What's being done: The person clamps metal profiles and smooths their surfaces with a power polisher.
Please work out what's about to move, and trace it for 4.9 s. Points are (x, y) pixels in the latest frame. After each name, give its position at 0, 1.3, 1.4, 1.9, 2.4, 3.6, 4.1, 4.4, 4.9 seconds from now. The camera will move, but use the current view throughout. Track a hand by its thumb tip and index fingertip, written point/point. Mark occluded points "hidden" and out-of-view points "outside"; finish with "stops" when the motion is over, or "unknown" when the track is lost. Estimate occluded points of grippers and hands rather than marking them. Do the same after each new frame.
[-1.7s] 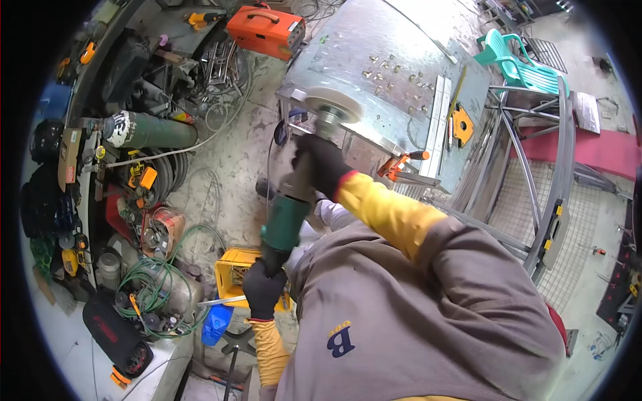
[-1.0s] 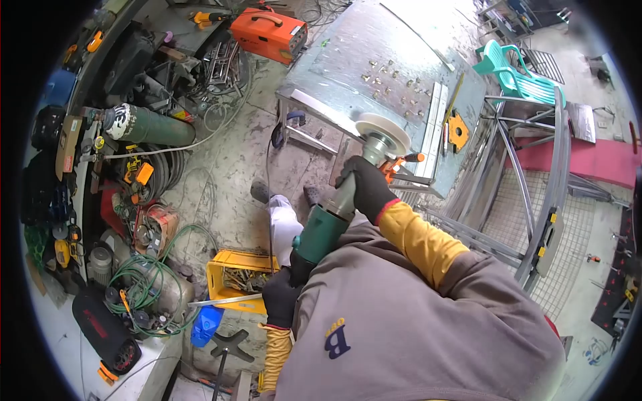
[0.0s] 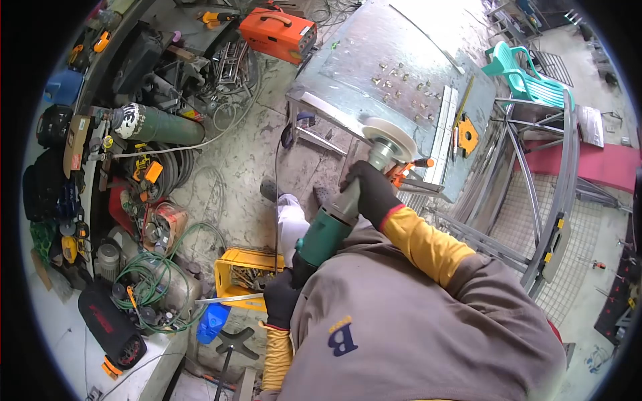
green power polisher: (343, 206) (186, 173) (185, 163) (259, 49) (368, 46) (381, 56) stops
left hand: (306, 279)/(292, 277) (201, 259)/(200, 250) (198, 256)/(198, 246) (203, 151)/(195, 148) (282, 75)/(276, 70) (300, 70)/(297, 66) (303, 68)/(305, 63) (300, 69)/(299, 67) (299, 70)/(299, 65)
right hand: (346, 186)/(345, 180) (176, 135)/(173, 134) (179, 121)/(174, 116) outside (410, 24)/(408, 25) (417, 37)/(415, 37) stops

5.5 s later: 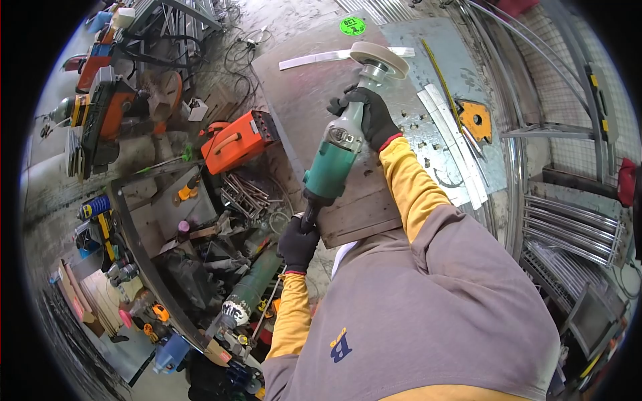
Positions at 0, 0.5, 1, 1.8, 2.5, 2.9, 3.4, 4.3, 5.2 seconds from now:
green power polisher: (343, 137) (344, 134) (347, 132) (345, 115) (343, 137) stops
orange bar clamp: (456, 213) (456, 213) (456, 213) (456, 213) (453, 199) (450, 198) (445, 223) (471, 256) (472, 274)
flat metal strip: (394, 226) (394, 226) (394, 226) (394, 226) (394, 226) (394, 226) (392, 229) (296, 240) (302, 75)
left hand: (312, 226)/(307, 218) (312, 227)/(307, 218) (311, 226)/(305, 219) (294, 237)/(292, 223) (470, 233)/(473, 213) (474, 226)/(467, 219) (416, 232)/(418, 223) (317, 252)/(316, 247) (316, 87)/(314, 74)
right hand: (352, 94)/(351, 94) (351, 93)/(350, 89) (357, 93)/(360, 91) (426, 277)/(438, 261) (454, 229)/(460, 214) (451, 222)/(455, 214) (457, 237)/(459, 227) (469, 271)/(469, 268) (460, 288)/(461, 286)

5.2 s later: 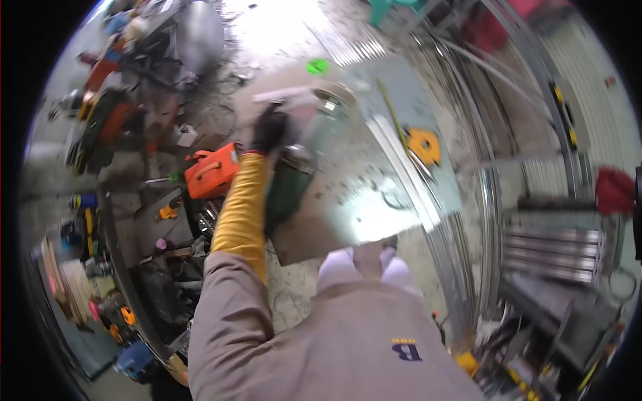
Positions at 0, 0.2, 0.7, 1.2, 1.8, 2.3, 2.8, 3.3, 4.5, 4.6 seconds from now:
orange bar clamp: (442, 305) (442, 309) (465, 262) (463, 267) (461, 272) (465, 282) (463, 276) (460, 254) (414, 249) (408, 243)
flat metal strip: (399, 170) (399, 170) (399, 170) (399, 170) (397, 173) (393, 170) (374, 208) (329, 236) (339, 240) (336, 240)
left hand: (280, 119)/(281, 108) (257, 148)/(252, 135) (437, 233)/(440, 213) (433, 231)/(432, 222) (434, 225)/(407, 207) (424, 222)/(407, 207) (383, 280)/(378, 263) (282, 269)/(286, 263) (367, 248)/(355, 242) (366, 248)/(354, 242)
right hand: (424, 317)/(426, 315) (434, 319)/(436, 316) (461, 268)/(459, 268) (450, 281)/(449, 277) (455, 285)/(453, 282) (464, 309)/(463, 305) (461, 307)/(460, 302) (454, 272)/(451, 265) (419, 254)/(409, 246) (412, 245)/(402, 238)

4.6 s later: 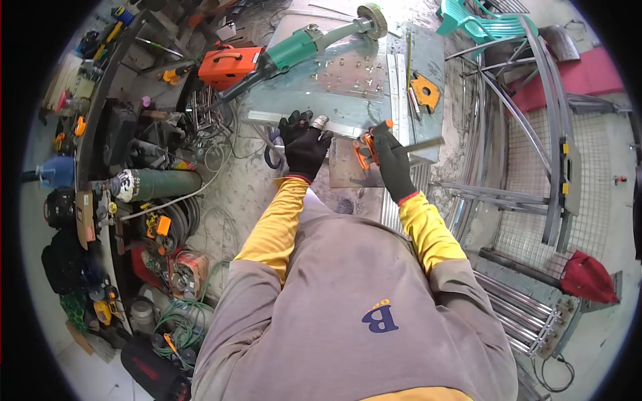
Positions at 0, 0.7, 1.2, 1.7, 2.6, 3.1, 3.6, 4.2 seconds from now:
left hand: (330, 134)/(322, 116) (332, 135)/(324, 118) (355, 140)/(354, 126) (353, 136)/(353, 130) (359, 140)/(356, 130) (364, 139)/(358, 129) (363, 141)/(359, 131) (377, 126)/(372, 117)
right hand: (377, 142)/(370, 135) (370, 131)/(366, 131) (365, 138)/(364, 134) (357, 147)/(365, 129) (370, 143)/(368, 135) stops

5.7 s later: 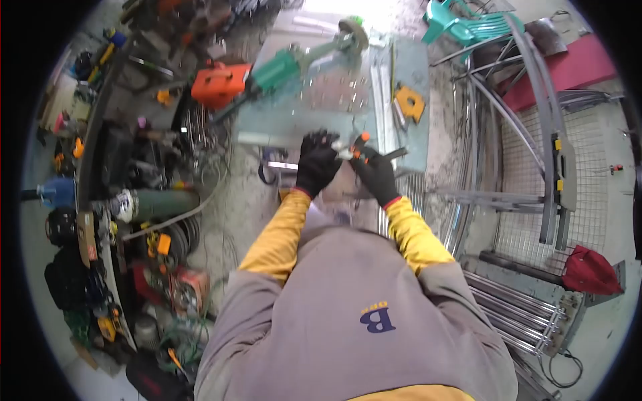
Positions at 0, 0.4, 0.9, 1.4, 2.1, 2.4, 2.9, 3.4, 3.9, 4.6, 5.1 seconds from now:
orange bar clamp: (362, 151) (360, 153) (359, 160) (360, 171) (359, 166) (358, 166) (358, 174) (360, 159) (358, 157) stops
right hand: (355, 160)/(358, 150) (355, 160)/(355, 149) (354, 166)/(354, 151) (351, 175)/(351, 160) (355, 168)/(352, 157) (355, 169)/(352, 156) (353, 174)/(351, 155) (355, 167)/(353, 153) (354, 166)/(353, 151) stops

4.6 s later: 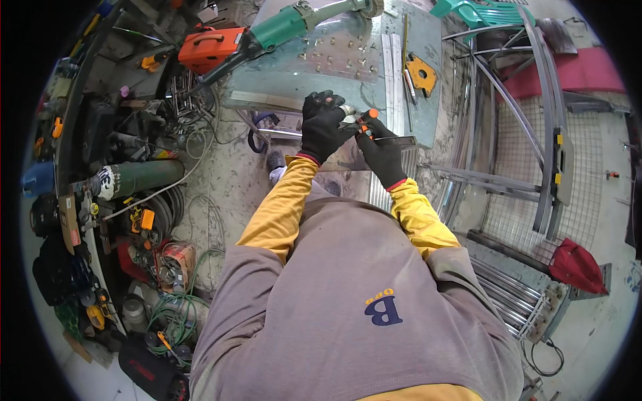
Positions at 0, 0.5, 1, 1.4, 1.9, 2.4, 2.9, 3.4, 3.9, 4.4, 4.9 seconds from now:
flat metal strip: (290, 102) (291, 104) (292, 106) (292, 106) (292, 106) (292, 106) (292, 106) (292, 106) (289, 109) (292, 106) (304, 108)
left hand: (355, 127)/(352, 109) (357, 125)/(350, 110) (333, 135)/(329, 125) (352, 127)/(358, 120) (355, 128)/(358, 124) (352, 127)/(358, 127) (354, 129)/(359, 127) (294, 125)/(288, 113) (297, 116)/(293, 97) (296, 112)/(295, 95) (324, 107)/(319, 88)

